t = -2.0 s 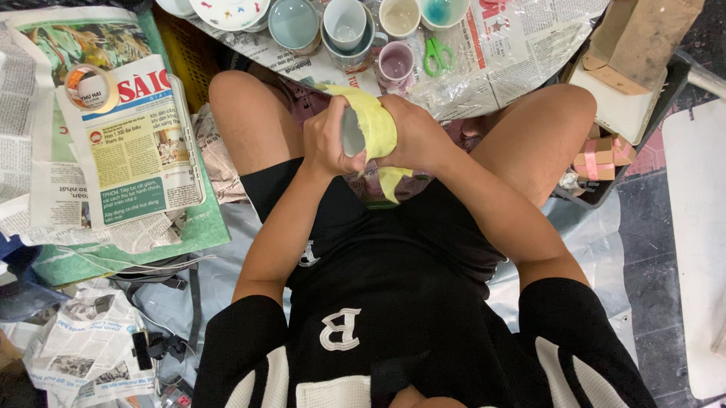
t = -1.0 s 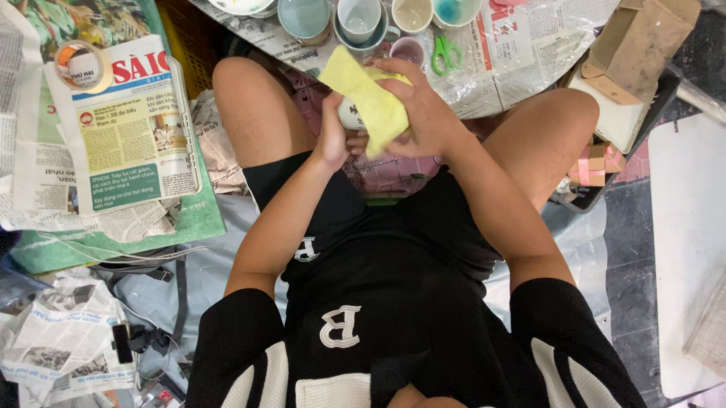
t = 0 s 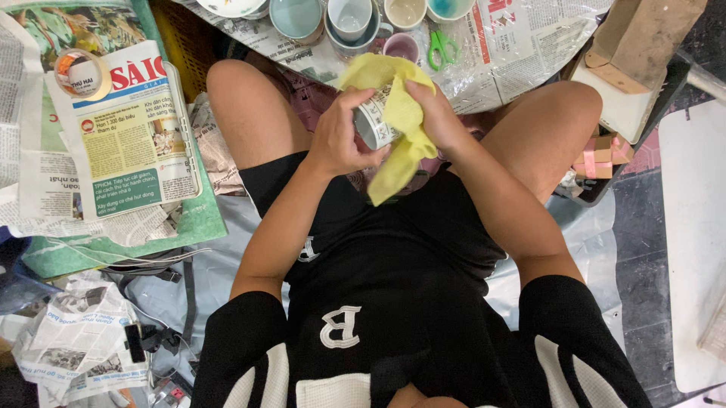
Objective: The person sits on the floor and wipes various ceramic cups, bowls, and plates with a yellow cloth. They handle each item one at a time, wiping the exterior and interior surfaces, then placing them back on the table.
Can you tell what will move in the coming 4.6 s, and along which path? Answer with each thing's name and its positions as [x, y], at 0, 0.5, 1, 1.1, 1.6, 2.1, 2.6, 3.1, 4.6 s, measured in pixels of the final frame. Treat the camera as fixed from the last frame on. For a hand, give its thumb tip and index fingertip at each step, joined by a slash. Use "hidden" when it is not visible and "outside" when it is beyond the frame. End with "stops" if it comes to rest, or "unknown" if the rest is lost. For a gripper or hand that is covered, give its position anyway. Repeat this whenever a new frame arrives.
yellow cloth: [403, 119] [363, 121] [384, 115] [391, 113] [414, 132] [408, 131] [497, 62] [479, 86] [478, 80]
white cup with black writing: [377, 119] [368, 118] [360, 117] [362, 112] [380, 122] [368, 104] [423, 37] outside outside
left hand: [386, 143]/[366, 89] [355, 114]/[373, 98] [362, 123]/[359, 78] [370, 126]/[360, 79] [385, 144]/[380, 96] [354, 118]/[362, 78] unknown
right hand: [409, 81]/[389, 74] [375, 147]/[380, 109] [379, 126]/[393, 84] [388, 114]/[394, 79] [403, 93]/[393, 73] [388, 140]/[402, 91] [546, 32]/[539, 43] [513, 66]/[502, 66] [517, 51]/[500, 55]

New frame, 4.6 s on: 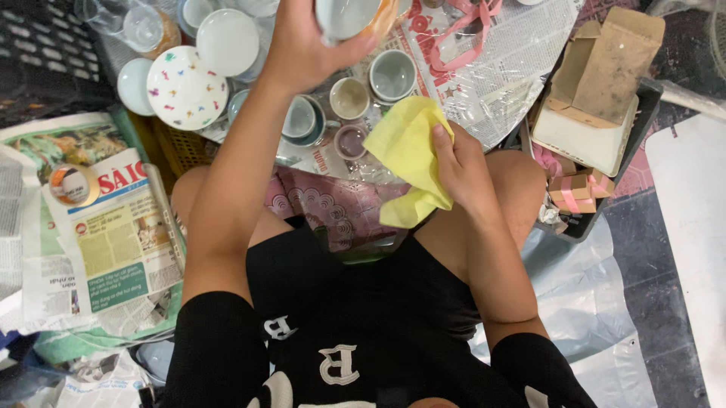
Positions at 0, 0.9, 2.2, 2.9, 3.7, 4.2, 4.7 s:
yellow cloth: [411, 153] [275, 208] [362, 193] [355, 206] [359, 191] [353, 205] [369, 181]
orange patterned cup with white interior: hidden hidden [322, 210] [329, 193] [320, 202] [327, 196] [327, 202]
right hand: [438, 127]/[430, 126] [313, 224]/[294, 220] [338, 188]/[326, 181] [343, 209]/[340, 202] [332, 199]/[325, 184] [340, 208]/[338, 201] [352, 180]/[337, 169]

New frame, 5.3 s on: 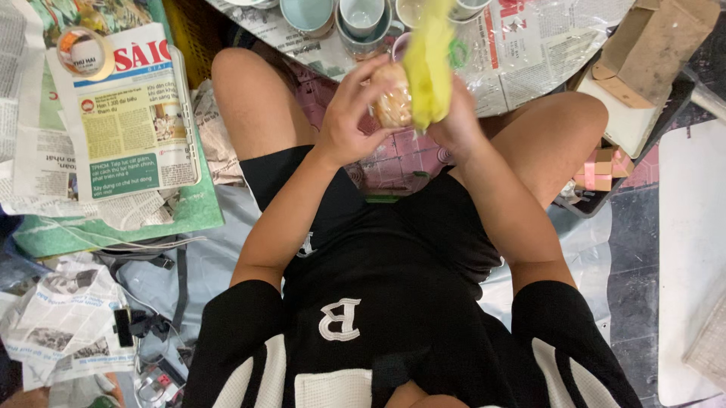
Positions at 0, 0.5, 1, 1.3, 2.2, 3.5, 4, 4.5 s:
yellow cloth: [430, 66] [387, 117] [401, 94] [524, 51] [569, 70] [459, 94] [447, 41] [364, 107]
orange patterned cup with white interior: [391, 96] [371, 104] [375, 106] [433, 99] hidden [502, 41] stops
orange patterned cup with white interior: hidden hidden hidden hidden hidden outside [373, 99] [355, 81]
left hand: [400, 128]/[393, 80] [369, 120]/[383, 78] [376, 112]/[376, 69] [442, 129]/[424, 59] [506, 63]/[526, 18] outside [363, 84]/[377, 63] [332, 72]/[364, 58]
right hand: [439, 67]/[421, 55] [392, 126]/[391, 113] [437, 112]/[432, 112] [589, 45]/[574, 34] [631, 57]/[608, 58] [506, 66]/[497, 80] [491, 42]/[482, 26] [386, 122]/[376, 107]

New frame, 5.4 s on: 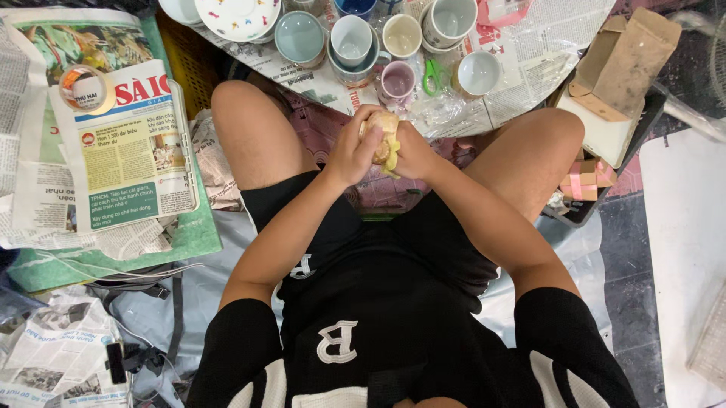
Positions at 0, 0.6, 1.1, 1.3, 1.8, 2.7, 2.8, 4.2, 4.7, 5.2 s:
yellow cloth: [389, 151] [407, 85] [348, 117] [354, 107] [396, 142] [410, 149] [396, 149] [406, 142] [403, 151] [424, 126]
orange patterned cup with white interior: [380, 130] [354, 112] [365, 121] [369, 124] [380, 132] [390, 133] [379, 141] [390, 134] [388, 133] [404, 138]
left hand: [379, 126]/[384, 115] [331, 110]/[353, 84] [351, 119]/[381, 114] [361, 124]/[371, 109] [370, 124]/[387, 115] [360, 138]/[377, 127] [362, 125]/[374, 157] [368, 129]/[390, 124] [392, 154]/[391, 116] [401, 164]/[405, 125]
right hand: [373, 153]/[372, 140] [443, 80]/[432, 87] [364, 145]/[362, 125] [376, 139]/[369, 124] [378, 163]/[376, 150] [377, 157]/[374, 131] [379, 164]/[376, 143] [393, 158]/[387, 141] [394, 157]/[383, 144] [414, 121]/[396, 115]

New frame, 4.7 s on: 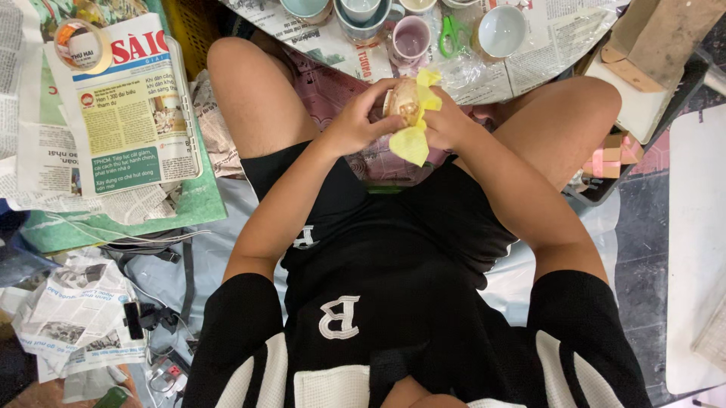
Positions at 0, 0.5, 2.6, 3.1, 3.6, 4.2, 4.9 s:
yellow cloth: [417, 122] [441, 95] [529, 120] [508, 100] [523, 64] [478, 66] [420, 131]
orange patterned cup with white interior: [402, 102] [419, 107] [522, 24] stops
tall brown and white lettered cup: hidden hidden hidden hidden outside [406, 85] [395, 116]
left hand: [406, 125]/[406, 83] [414, 137]/[421, 94] unknown
right hand: [408, 129]/[396, 114] [431, 89]/[412, 82] [536, 82]/[548, 63] [516, 87]/[526, 69] [540, 66]/[549, 51] [470, 69]/[483, 49] [400, 142]/[385, 125]

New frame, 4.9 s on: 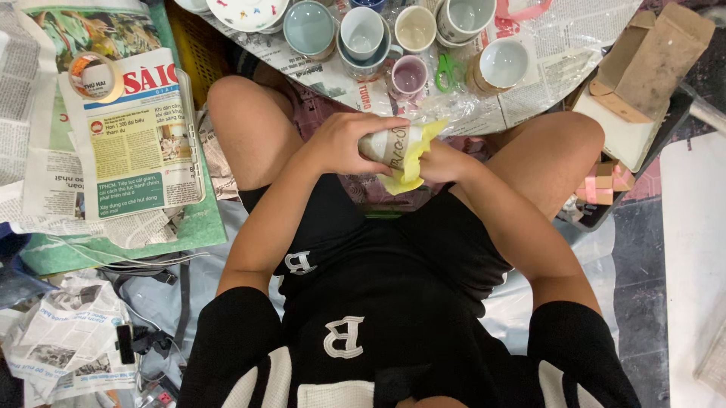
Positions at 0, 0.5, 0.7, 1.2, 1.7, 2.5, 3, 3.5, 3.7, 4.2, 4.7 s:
yellow cloth: [413, 159] [422, 152] [396, 157] [395, 160] [387, 140] [379, 122] [390, 132] [394, 144] [391, 149] [387, 168] [393, 190]
tall brown and white lettered cup: [388, 146] [407, 112] [385, 125] [381, 116] [332, 94] [355, 106] [366, 101] [376, 104] [380, 104] [391, 104] [387, 128]
left hand: [386, 176]/[406, 123] [387, 108]/[380, 51] [374, 95]/[387, 84] [384, 112]/[384, 93] [297, 68]/[321, 65] [359, 88]/[374, 81] [384, 100]/[388, 87] [393, 102]/[399, 83] [391, 103]/[402, 93] [401, 105]/[397, 75] [404, 121]/[385, 129]
right hand: [393, 169]/[379, 152] [389, 133]/[386, 97] [374, 143]/[374, 116] [375, 144]/[373, 116] [414, 105]/[392, 93] [393, 134]/[394, 93] [395, 143]/[397, 79] [414, 96]/[423, 86] [405, 105]/[419, 87] [393, 148]/[400, 95] [392, 166]/[394, 129]

